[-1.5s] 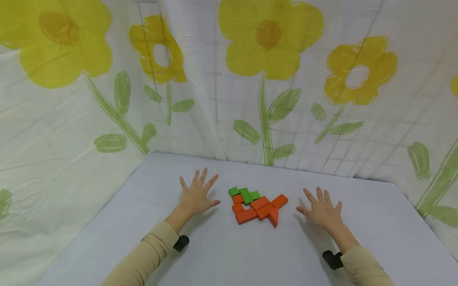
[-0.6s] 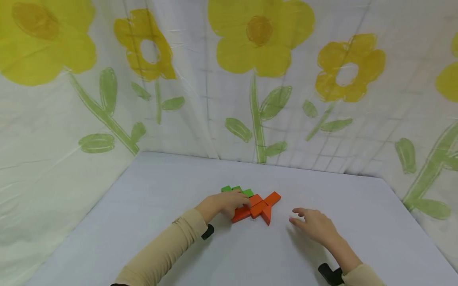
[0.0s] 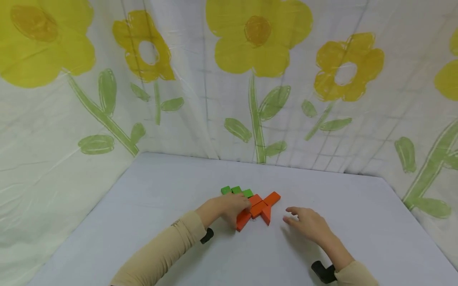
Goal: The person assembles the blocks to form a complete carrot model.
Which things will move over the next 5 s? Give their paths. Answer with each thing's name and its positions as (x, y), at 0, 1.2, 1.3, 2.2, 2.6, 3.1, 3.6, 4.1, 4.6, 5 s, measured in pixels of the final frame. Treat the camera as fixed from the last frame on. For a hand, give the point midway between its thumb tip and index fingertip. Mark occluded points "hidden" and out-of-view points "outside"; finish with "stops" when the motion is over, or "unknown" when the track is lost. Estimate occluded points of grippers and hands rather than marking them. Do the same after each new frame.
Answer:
orange rectangular block: (243, 219) (243, 234) stops
orange rectangular block: (255, 199) (252, 198) (254, 195) (252, 234) stops
orange rectangular block: (258, 208) (258, 208) (258, 208) (258, 208) (257, 210) (255, 209) (256, 210) (259, 203) (264, 233) (263, 238)
left hand: (242, 220) (240, 234) stops
right hand: (282, 215) (250, 201) (251, 199) (250, 236) (253, 214) (255, 212) (255, 214) (255, 205) (260, 233) (260, 240)

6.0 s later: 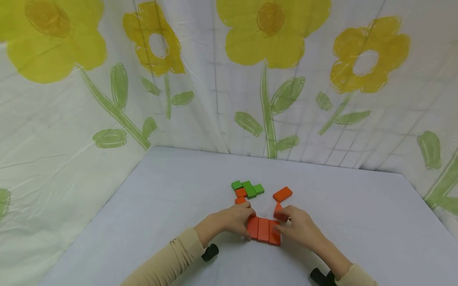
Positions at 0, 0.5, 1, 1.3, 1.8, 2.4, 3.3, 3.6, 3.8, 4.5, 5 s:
orange triangular block: (279, 211) (277, 213) (265, 220) (267, 221) (280, 209) stops
small orange square block: (240, 200) (240, 200) (240, 200) (240, 200) (240, 200) (241, 203) (264, 205) (263, 246) (260, 253) (257, 246) (258, 246)
right hand: (272, 223) (280, 216) (270, 225) (272, 224) (282, 212) (241, 202) (261, 209) (258, 249) (255, 257) (255, 248) (248, 200)

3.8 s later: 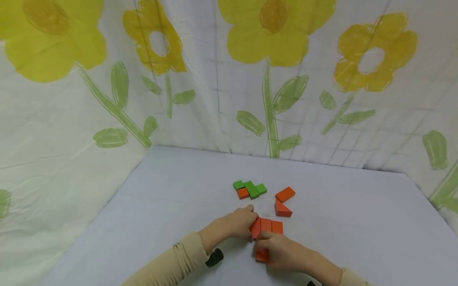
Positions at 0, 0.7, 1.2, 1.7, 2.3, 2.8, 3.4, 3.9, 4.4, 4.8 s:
small orange square block: (243, 193) (243, 193) (243, 193) (243, 198) (245, 207) (268, 188) (275, 252) (272, 249) stops
right hand: (258, 259) (257, 249) (250, 201) (239, 202) (240, 201) (261, 191) (269, 254) (270, 253) (271, 238) (287, 193)

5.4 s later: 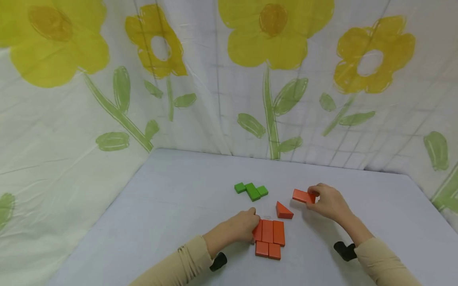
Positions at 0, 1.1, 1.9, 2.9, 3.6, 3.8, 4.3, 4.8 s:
orange rectangular block: (303, 196) (267, 264) stops
orange triangular block: (283, 211) (283, 211) (283, 211) (266, 275) stops
right hand: (304, 201) (267, 268) (285, 213) (268, 273) (269, 274) (271, 253) (256, 201) (258, 200)

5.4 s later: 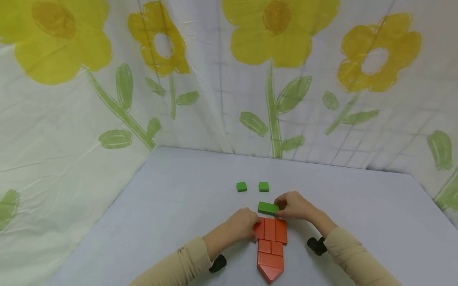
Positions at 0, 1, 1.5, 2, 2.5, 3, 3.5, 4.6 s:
small green square block: (264, 187) (264, 187) (265, 189) (265, 194) (256, 204) stops
small green square block: (242, 187) (242, 187) (242, 187) (242, 187) (242, 187) (242, 187) (250, 188) (280, 204)
right hand: (272, 211) (268, 194) (265, 186) (264, 194) (255, 201) (252, 193) (247, 190) (277, 206)

